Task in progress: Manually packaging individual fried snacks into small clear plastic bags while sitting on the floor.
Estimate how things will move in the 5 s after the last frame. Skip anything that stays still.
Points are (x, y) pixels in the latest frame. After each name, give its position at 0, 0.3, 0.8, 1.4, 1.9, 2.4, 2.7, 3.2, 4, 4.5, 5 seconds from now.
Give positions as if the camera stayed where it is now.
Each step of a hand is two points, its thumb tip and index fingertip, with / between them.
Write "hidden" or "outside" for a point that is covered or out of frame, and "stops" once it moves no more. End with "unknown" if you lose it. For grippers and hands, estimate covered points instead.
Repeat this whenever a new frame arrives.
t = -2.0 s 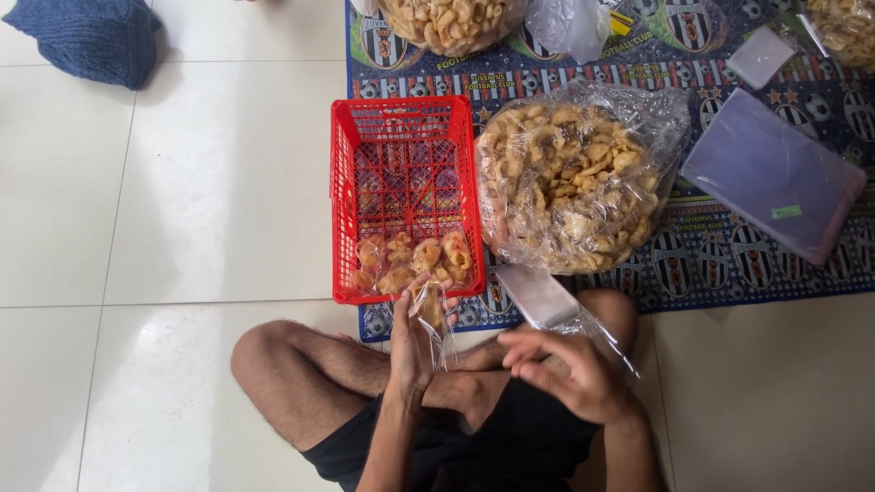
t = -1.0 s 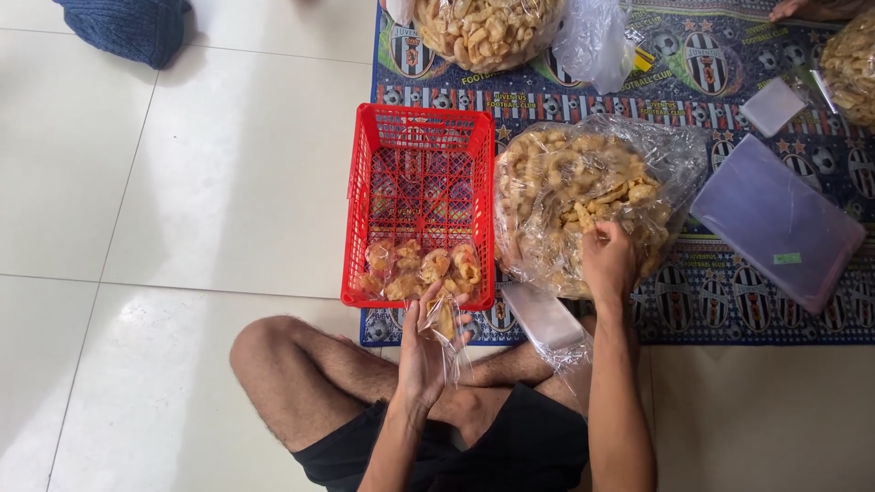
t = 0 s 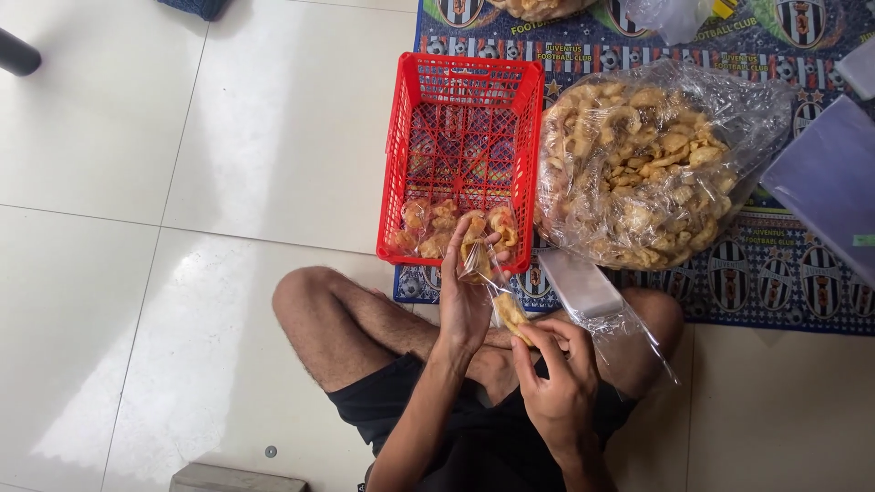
small clear plastic bag: (485, 273) (494, 274) (496, 275) (497, 285) (504, 286) (470, 282) (465, 277) (462, 277) (448, 273) (449, 270) (453, 268)
golden fried snack piece: (511, 314) (507, 300) (501, 281) (504, 266) (505, 259) (471, 257) (469, 257) (464, 258) (447, 260) stops
golden fried snack piece: hidden hidden hidden hidden hidden hidden hidden hidden hidden (643, 199) (511, 314)
left hand: (451, 246)/(466, 216) (462, 249)/(477, 222) (468, 249)/(492, 224) (469, 250)/(513, 230) (498, 268)/(513, 242) (458, 259)/(477, 245) (461, 258)/(464, 232) (454, 260)/(457, 235) (417, 252)/(433, 228) (421, 250)/(438, 226) (426, 250)/(431, 227)
right hand: (516, 344)/(521, 324) (505, 329)/(519, 314) (500, 328)/(503, 303) (503, 326)/(497, 292) (500, 324)/(502, 296) (581, 272)/(582, 259) (609, 188)/(604, 179) (584, 192)/(582, 190) (615, 182)/(612, 178) (642, 209)/(643, 193) (526, 334)/(526, 313)

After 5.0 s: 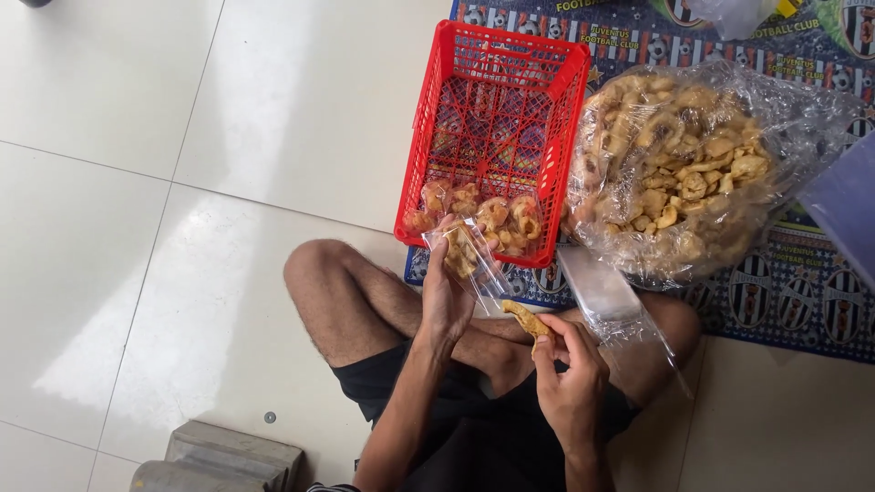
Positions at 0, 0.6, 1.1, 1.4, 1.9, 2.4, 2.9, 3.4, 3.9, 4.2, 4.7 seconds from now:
small clear plastic bag: (468, 261) (495, 273) (509, 269) (509, 274) (519, 273) (529, 283) (526, 276) (508, 273) (525, 177) (518, 169) (516, 180)
golden fried snack piece: (525, 318) (513, 289) (530, 291) (525, 299) (528, 284) (529, 292) (530, 281) (501, 274) hidden hidden hidden
left hand: (442, 241)/(449, 214) (475, 249)/(479, 225) (491, 259)/(489, 226) (491, 260)/(488, 228) (506, 265)/(502, 229) (510, 269)/(513, 236) (514, 269)/(533, 260) (479, 254)/(495, 250) (467, 271)/(476, 267) (471, 266)/(479, 265) (475, 266)/(483, 264)
right hand: (538, 341)/(540, 319) (519, 320)/(531, 305) (528, 322)/(543, 310) (527, 330)/(538, 317) (540, 323)/(552, 316) (533, 323)/(553, 299) (534, 316)/(540, 313) (530, 298)/(529, 297) (547, 176)/(547, 178) (541, 168)/(544, 148) (529, 168)/(521, 158)

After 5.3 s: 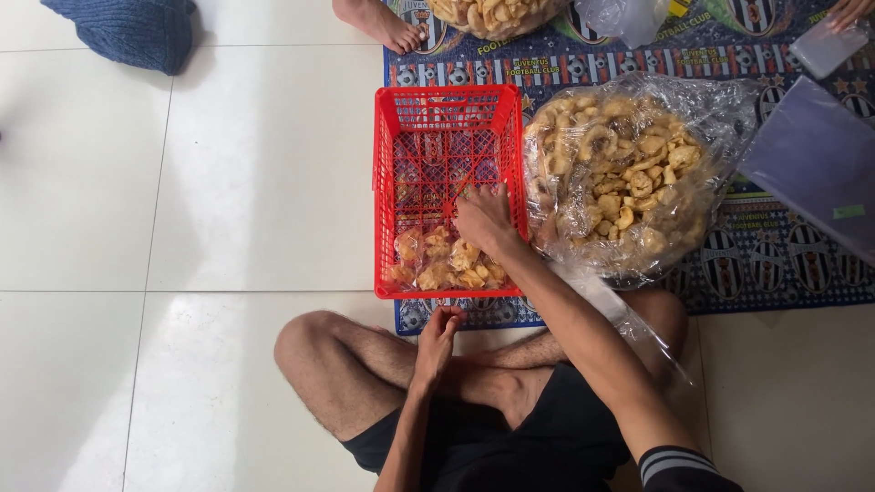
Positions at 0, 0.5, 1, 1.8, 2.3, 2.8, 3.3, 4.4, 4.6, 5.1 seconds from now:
small clear plastic bag: (465, 219) (488, 228) stops
small clear plastic bag: hidden hidden (582, 309) (502, 317) (498, 321) (489, 314) (505, 318) (529, 318) (523, 321) (510, 330)
left hand: (455, 318)/(464, 314) outside outside (483, 307)/(483, 305) (481, 320)/(484, 328) (448, 297)/(474, 291) (487, 308)/(484, 312) (525, 345)/(523, 350) (520, 350)/(520, 347) (500, 327)/(476, 298)
right hand: (458, 221)/(465, 208) (581, 252)/(580, 238) (602, 292)/(596, 282) (517, 310)/(511, 300) (526, 304)/(515, 278) (512, 322)/(508, 319) (531, 317)/(536, 302) (528, 324)/(552, 309) (508, 322)/(535, 298) (515, 324)/(508, 321)

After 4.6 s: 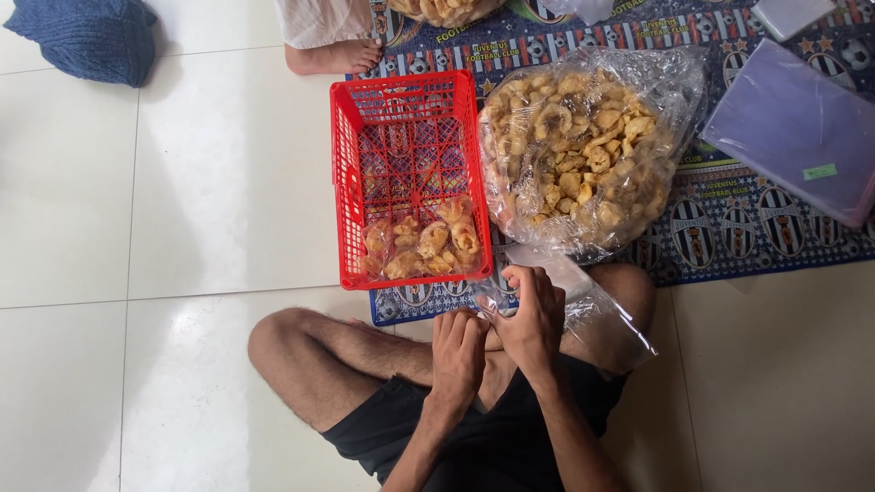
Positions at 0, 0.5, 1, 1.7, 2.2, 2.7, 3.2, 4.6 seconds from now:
small clear plastic bag: (491, 299) (477, 308) (465, 300) (469, 316) (461, 314) (420, 314) (434, 303) (441, 298)
left hand: (488, 328)/(487, 324) (465, 306)/(447, 280) (443, 289)/(439, 263) (458, 299)/(432, 265) (454, 296)/(436, 263) (412, 296)/(385, 259) (411, 282)/(399, 253) (418, 276)/(400, 249)
right hand: (479, 301)/(502, 276) (481, 302)/(473, 300) (486, 306)/(491, 299) (469, 309)/(473, 302) (470, 313)/(462, 301) (532, 268)/(514, 246) (536, 203)/(537, 190) (469, 340)/(458, 302)

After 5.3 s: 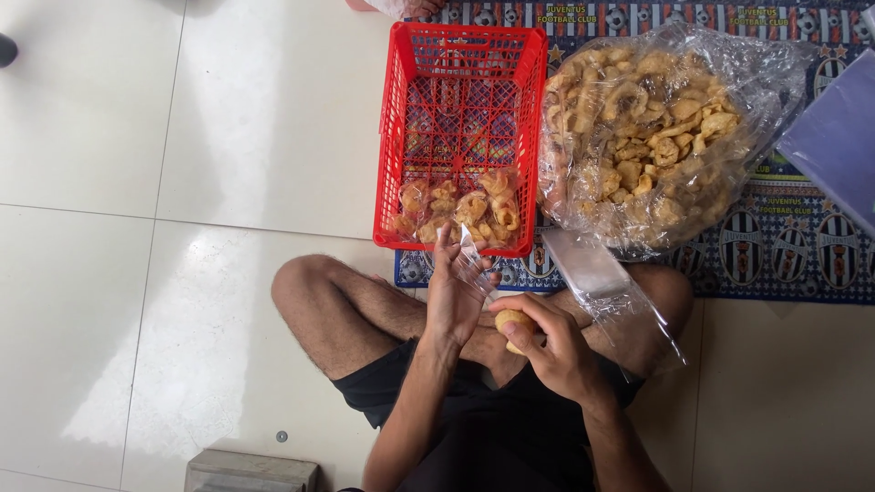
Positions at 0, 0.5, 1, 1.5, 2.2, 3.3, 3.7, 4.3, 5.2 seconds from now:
small clear plastic bag: (473, 269) (478, 268) (487, 276) (466, 255) (497, 277) (487, 270) (503, 273) (512, 280) (501, 287)
golden fried snack piece: (515, 327) (535, 289) (539, 286) (549, 280) (540, 283) (518, 280) (519, 278) (514, 281) (513, 295)
left hand: (454, 244)/(448, 220) (456, 243)/(453, 226) (468, 245)/(449, 220) (523, 288)/(489, 267) (489, 279)/(499, 253) (490, 276)/(492, 261) (500, 279)/(511, 259) (505, 297)/(505, 273) (503, 310)/(506, 290)
right hand: (500, 324)/(486, 308) (516, 295)/(525, 270) (513, 286)/(508, 283) (513, 276)/(513, 276) (510, 281)/(508, 281) (511, 302)/(518, 284) (516, 296)/(523, 277) (507, 300)/(514, 264) (509, 315)/(520, 294)

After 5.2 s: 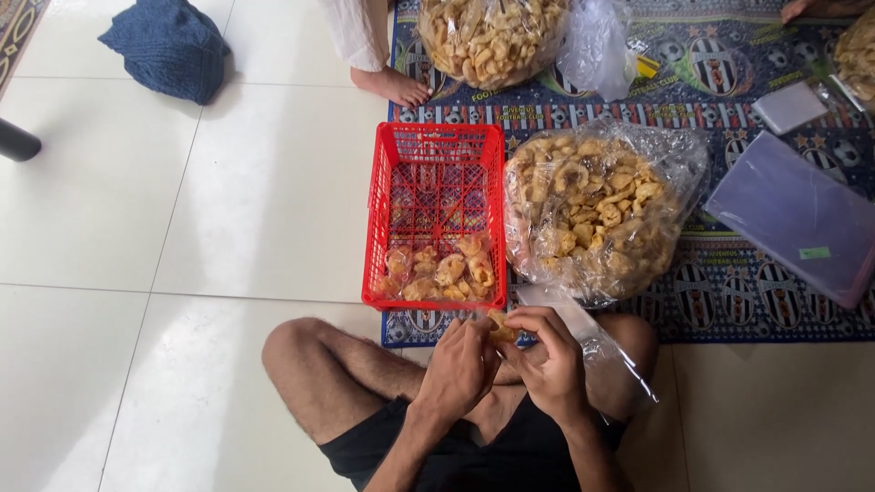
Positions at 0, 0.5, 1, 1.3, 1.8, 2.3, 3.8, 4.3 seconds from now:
small clear plastic bag: (489, 321) (489, 319) (492, 321) (491, 325) (502, 326) (505, 324) (490, 329) (447, 323)
golden fried snack piece: (500, 328) (500, 322) (497, 332) (492, 329) (500, 321) (506, 315) (486, 308) (443, 306)
left hand: (492, 343)/(493, 323) (499, 354)/(503, 344) (455, 301)/(487, 288) (473, 312)/(493, 286) (503, 327)/(510, 302) (535, 353)/(488, 312) (473, 306)/(482, 283) (424, 296)/(440, 280)
right hand: (498, 347)/(506, 326) (507, 344)/(512, 316) (495, 350)/(508, 323) (493, 341)/(504, 316) (501, 334)/(521, 303) (504, 336)/(511, 325) (506, 323)/(512, 320) (565, 277)/(561, 270)

